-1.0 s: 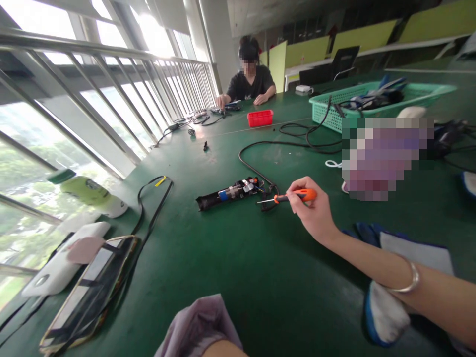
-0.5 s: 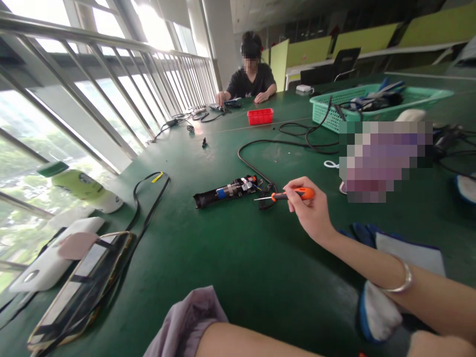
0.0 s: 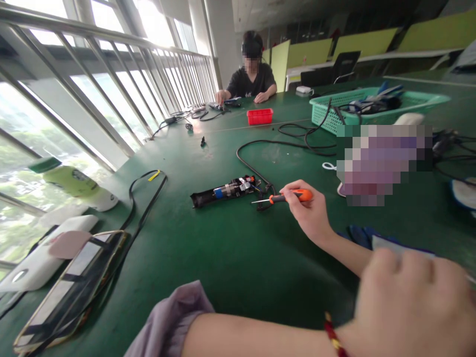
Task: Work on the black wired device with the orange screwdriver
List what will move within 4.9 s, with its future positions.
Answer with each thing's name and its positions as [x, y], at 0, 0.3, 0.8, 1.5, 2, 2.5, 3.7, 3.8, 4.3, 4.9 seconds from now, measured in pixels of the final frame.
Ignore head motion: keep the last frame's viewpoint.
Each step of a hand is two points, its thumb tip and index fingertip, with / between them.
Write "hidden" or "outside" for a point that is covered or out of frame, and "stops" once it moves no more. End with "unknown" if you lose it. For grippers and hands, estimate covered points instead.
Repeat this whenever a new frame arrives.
left hand: outside/[428, 297] [233, 184]/[237, 182] [241, 196]/[231, 186] [242, 196]/[231, 186] [240, 195]/[232, 188] stops
right hand: [285, 192]/[284, 197] [286, 191]/[285, 190] [286, 194]/[284, 193] [286, 194]/[284, 196] [287, 194]/[289, 191] [285, 195]/[287, 191] [283, 201]/[290, 185] [282, 202]/[289, 184] [280, 201]/[283, 194] [278, 200]/[282, 191]

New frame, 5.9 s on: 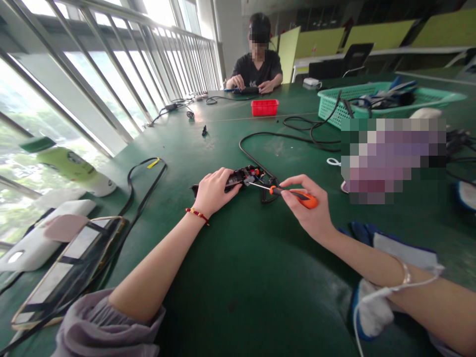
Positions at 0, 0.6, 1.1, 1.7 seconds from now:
right hand: [281, 194]/[284, 185] [281, 198]/[293, 172] [282, 196]/[284, 193] [293, 188]/[290, 192]

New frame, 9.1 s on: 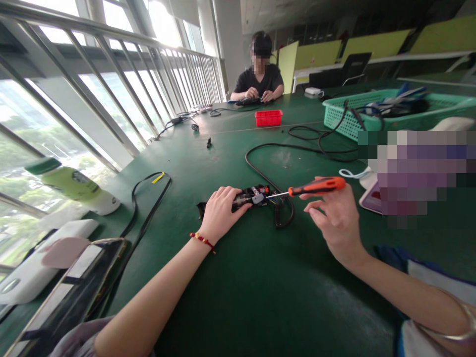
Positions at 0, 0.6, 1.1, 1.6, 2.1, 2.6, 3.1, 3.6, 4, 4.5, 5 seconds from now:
orange and black screwdriver: [307, 188] [311, 214] [308, 210] [305, 201] [308, 204] [307, 207] [306, 201] [306, 209] [307, 208] [307, 200] [306, 209]
right hand: [308, 206]/[318, 185] [307, 208]/[314, 193] [306, 206]/[307, 200] [305, 207]/[311, 195] [304, 208]/[315, 189] [304, 203]/[306, 196] stops

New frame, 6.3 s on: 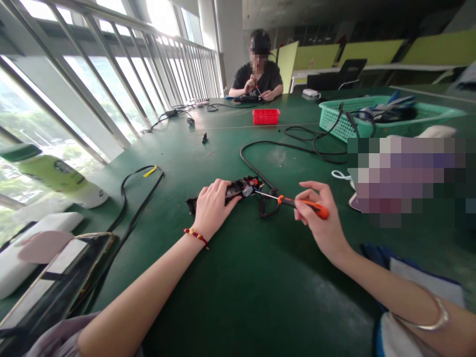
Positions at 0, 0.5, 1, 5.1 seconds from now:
black wired device: [224, 194] [224, 194] [225, 193] [122, 182]
left hand: [239, 197]/[232, 188] [239, 197]/[231, 188] [239, 197]/[231, 188] [140, 189]/[126, 192]

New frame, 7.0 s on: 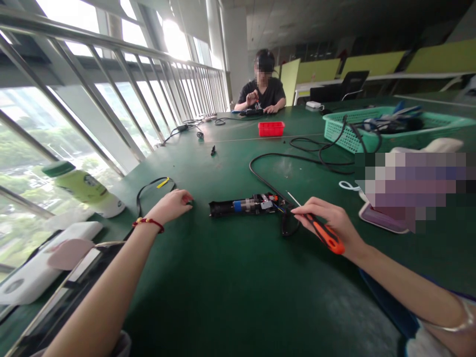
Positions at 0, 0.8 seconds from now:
left hand: [188, 207]/[192, 203] [235, 219]/[239, 219]

